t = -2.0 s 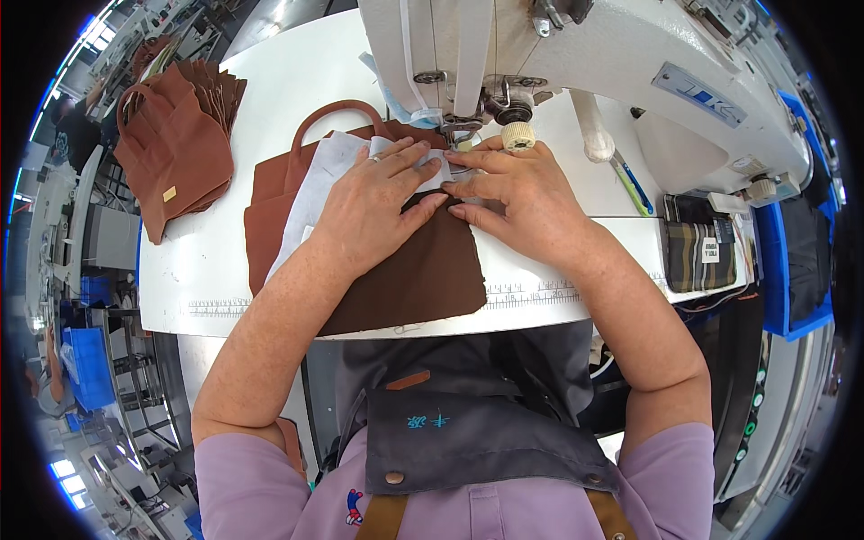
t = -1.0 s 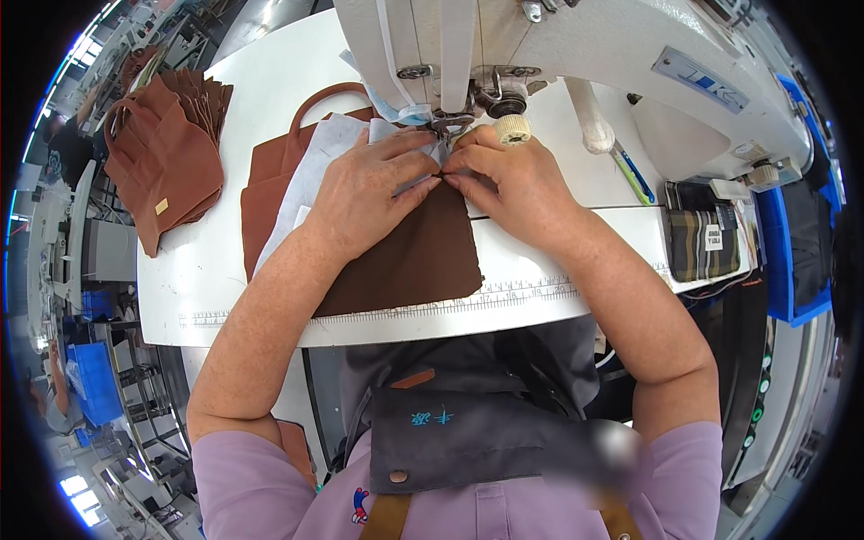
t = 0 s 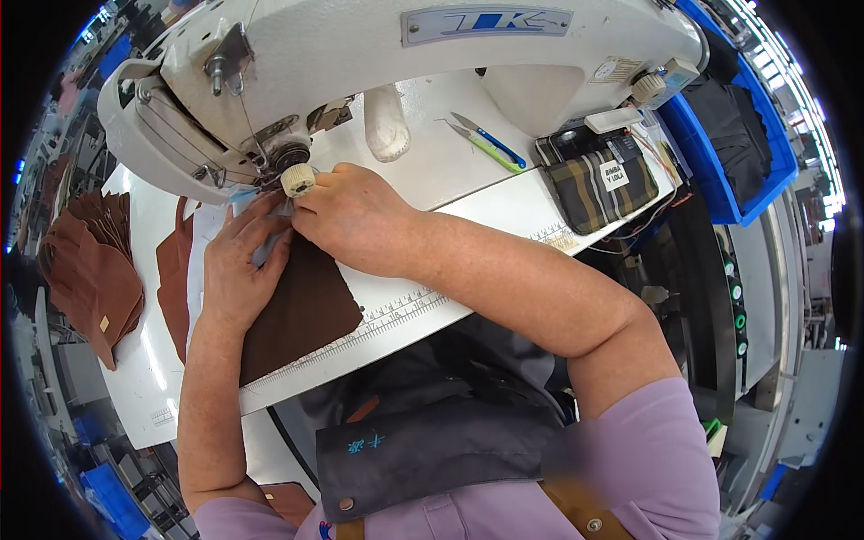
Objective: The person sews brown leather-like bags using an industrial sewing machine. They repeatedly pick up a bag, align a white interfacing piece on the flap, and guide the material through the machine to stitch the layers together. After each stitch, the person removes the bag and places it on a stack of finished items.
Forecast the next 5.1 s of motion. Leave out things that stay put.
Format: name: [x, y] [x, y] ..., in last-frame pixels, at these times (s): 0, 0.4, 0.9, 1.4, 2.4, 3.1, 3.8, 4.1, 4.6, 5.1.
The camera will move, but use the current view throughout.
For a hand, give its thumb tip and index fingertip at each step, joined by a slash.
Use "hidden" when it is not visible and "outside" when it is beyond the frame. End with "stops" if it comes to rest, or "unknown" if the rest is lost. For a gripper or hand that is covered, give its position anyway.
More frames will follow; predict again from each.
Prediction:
brown bag with white interfacing and dark lining: [262, 277] [263, 275] [263, 276] [263, 277] [256, 276] [255, 272] [257, 270] [252, 260] [246, 249] [238, 248]
left hand: [279, 236]/[284, 217] [271, 223]/[283, 201] [270, 228]/[282, 203] [273, 224]/[282, 202] [285, 212]/[290, 194] [282, 205]/[289, 192] [297, 220]/[295, 209] [294, 207]/[292, 202] [285, 197]/[282, 190] [273, 202]/[274, 187]
right hand: [315, 231]/[315, 226] [321, 230]/[314, 223] [316, 230]/[315, 222] [318, 230]/[315, 222] [324, 219]/[320, 213] [329, 220]/[322, 210] [330, 224]/[329, 216] [327, 214]/[325, 205] [319, 213]/[314, 195] [314, 210]/[317, 194]

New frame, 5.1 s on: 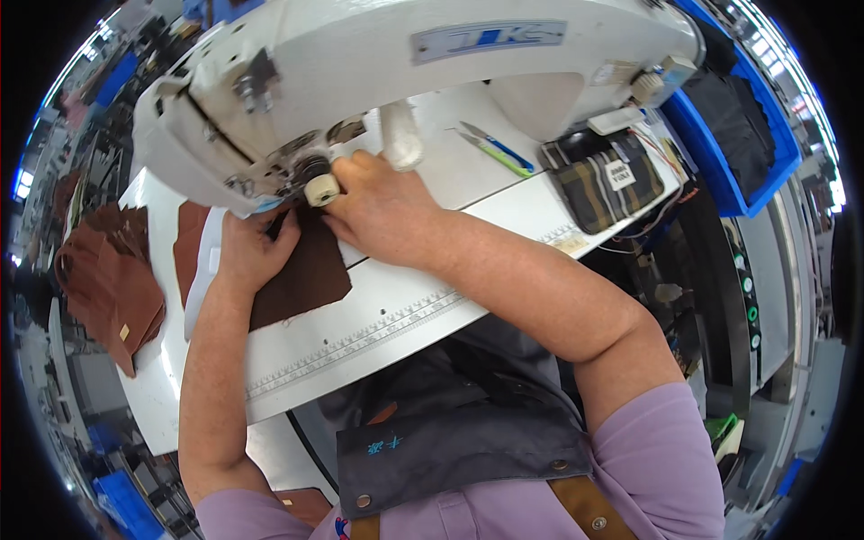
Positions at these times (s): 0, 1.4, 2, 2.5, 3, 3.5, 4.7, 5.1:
brown bag with white interfacing and dark lining: [259, 256] [239, 204] [229, 210] [222, 225] [227, 202] [204, 217] [335, 365] [331, 354]
left hand: [292, 212]/[293, 198] [294, 236]/[318, 217] [279, 227]/[304, 206] [275, 229]/[301, 206] [276, 205]/[277, 189] [227, 216]/[231, 203] [274, 350]/[261, 355] [254, 310]/[245, 290]
right hand: [333, 219]/[336, 203] [351, 213]/[339, 206] [338, 207]/[340, 197] [337, 135]/[340, 174] [344, 158]/[345, 188] [346, 161]/[355, 186] [372, 257]/[349, 243] [374, 251]/[358, 239]

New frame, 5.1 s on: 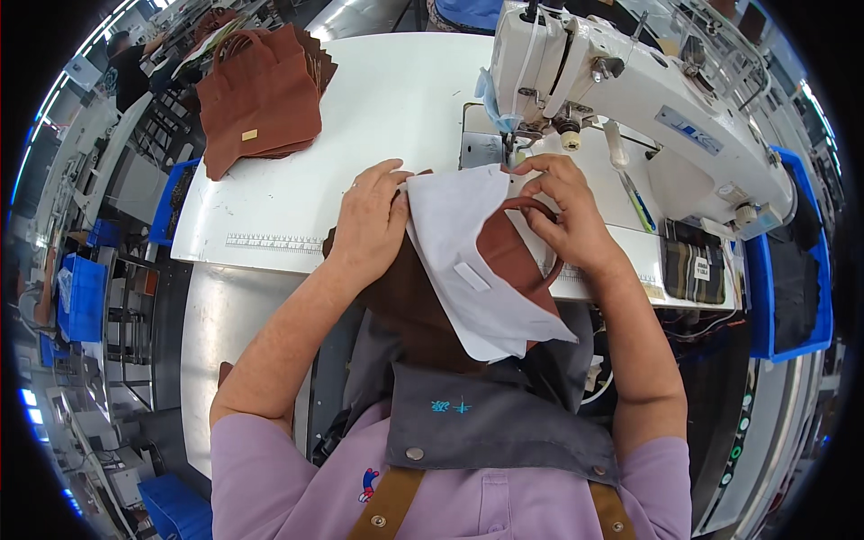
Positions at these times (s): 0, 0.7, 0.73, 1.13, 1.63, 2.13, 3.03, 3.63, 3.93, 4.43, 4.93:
brown bag with white interfacing and dark lining: [445, 267] [486, 299] [490, 300] [490, 336] [489, 331] stops
left hand: [404, 195]/[405, 176] [472, 239]/[468, 232] [480, 251]/[476, 242] [514, 283]/[513, 274] [518, 275]/[521, 263] [493, 268]/[497, 257] [485, 286]/[492, 264] [480, 295]/[465, 285] [482, 290]/[463, 286] [486, 293]/[465, 292] [489, 296]/[471, 290]
right hand: [533, 213]/[530, 196] [589, 277]/[585, 227] [598, 271]/[596, 218] [537, 286]/[547, 259] [544, 284]/[554, 273] [536, 283]/[552, 265] [528, 291]/[550, 279] [521, 303]/[554, 290] [520, 308]/[554, 293] [523, 311]/[558, 296] [528, 294]/[527, 284]

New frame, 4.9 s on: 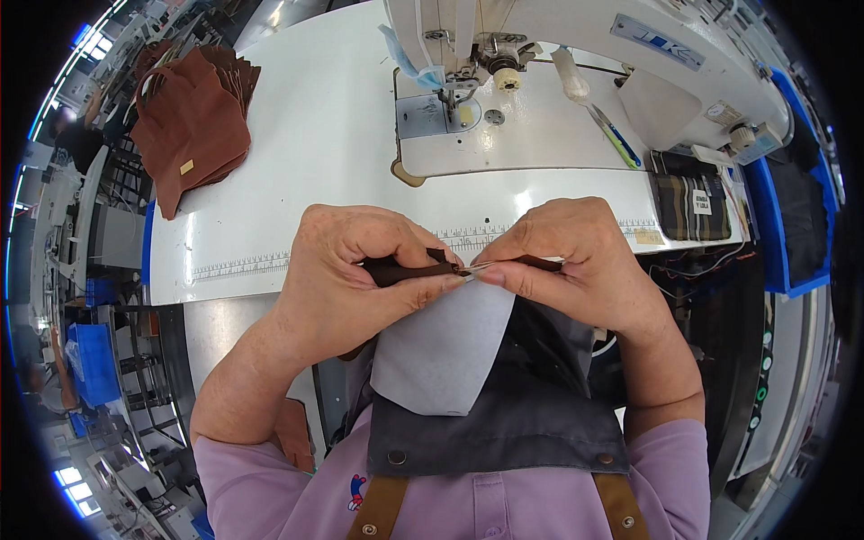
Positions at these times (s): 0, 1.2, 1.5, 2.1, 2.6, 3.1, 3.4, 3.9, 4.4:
brown bag with white interfacing and dark lining: [445, 327] [464, 240] [462, 242] [462, 224] [466, 227] [461, 219] [462, 216] [461, 203] [454, 205]
left hand: [444, 286]/[417, 286] [448, 137]/[442, 130] [442, 142]/[443, 137] [439, 126]/[442, 119] [438, 122]/[441, 115] [436, 123]/[436, 119] [437, 122]/[435, 116] [492, 195]/[471, 141] [500, 224]/[468, 133]
right hand: [487, 278]/[487, 264] [489, 148]/[478, 136] [495, 160]/[484, 145] [484, 146]/[478, 140] [510, 156]/[483, 137] [477, 134]/[486, 133] [478, 127]/[482, 130] [483, 138]/[489, 125] [482, 133]/[483, 124]

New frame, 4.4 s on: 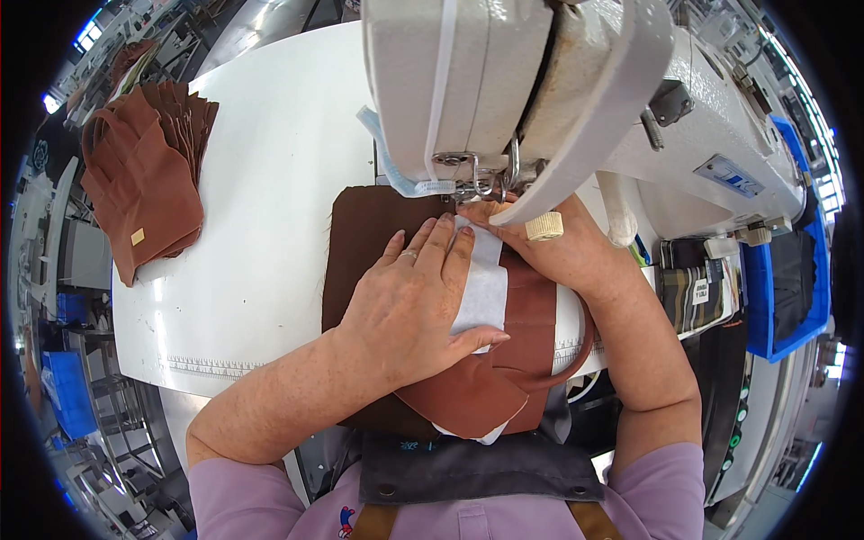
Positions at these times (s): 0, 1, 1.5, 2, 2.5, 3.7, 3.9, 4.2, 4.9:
brown bag with white interfacing and dark lining: [443, 313] [370, 278] [346, 257] [342, 237] [343, 232] [341, 242] [342, 241] [341, 237] [336, 209]
left hand: [493, 335]/[463, 227] [386, 277]/[414, 218] [434, 271]/[431, 218] [423, 246]/[424, 200] [404, 212]/[414, 167] [426, 217]/[426, 217] [428, 224]/[428, 222] [427, 226]/[427, 221] [429, 203]/[429, 192]
right hand: [478, 221]/[479, 206] [465, 257]/[463, 233] [469, 261]/[467, 242] [467, 243]/[460, 223] [461, 240]/[456, 220] [459, 236]/[454, 209] [462, 236]/[457, 218] [469, 236]/[459, 217] [470, 224]/[463, 200]

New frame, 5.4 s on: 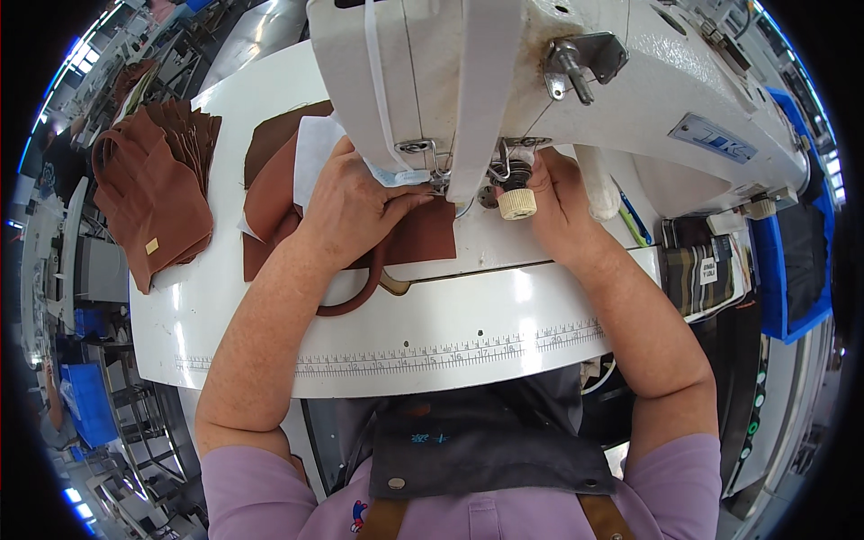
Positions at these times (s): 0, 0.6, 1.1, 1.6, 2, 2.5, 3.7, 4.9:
brown bag with white interfacing and dark lining: [337, 205] [336, 211] [332, 208] [334, 315] [341, 301] [414, 335] [331, 352] [273, 471]
left hand: [423, 199]/[428, 186] [422, 215]/[424, 202] [418, 211]/[416, 205] [332, 292]/[328, 284] [223, 355]/[224, 361] [291, 379]/[280, 363] [196, 430]/[192, 411] [275, 509]/[269, 511]
right hand: [512, 156]/[497, 172] [515, 139]/[498, 174] [503, 151]/[489, 186] [491, 167]/[492, 188] [444, 360]/[426, 329] [448, 322]/[466, 319] [321, 403]/[333, 385] [413, 310]/[412, 300]

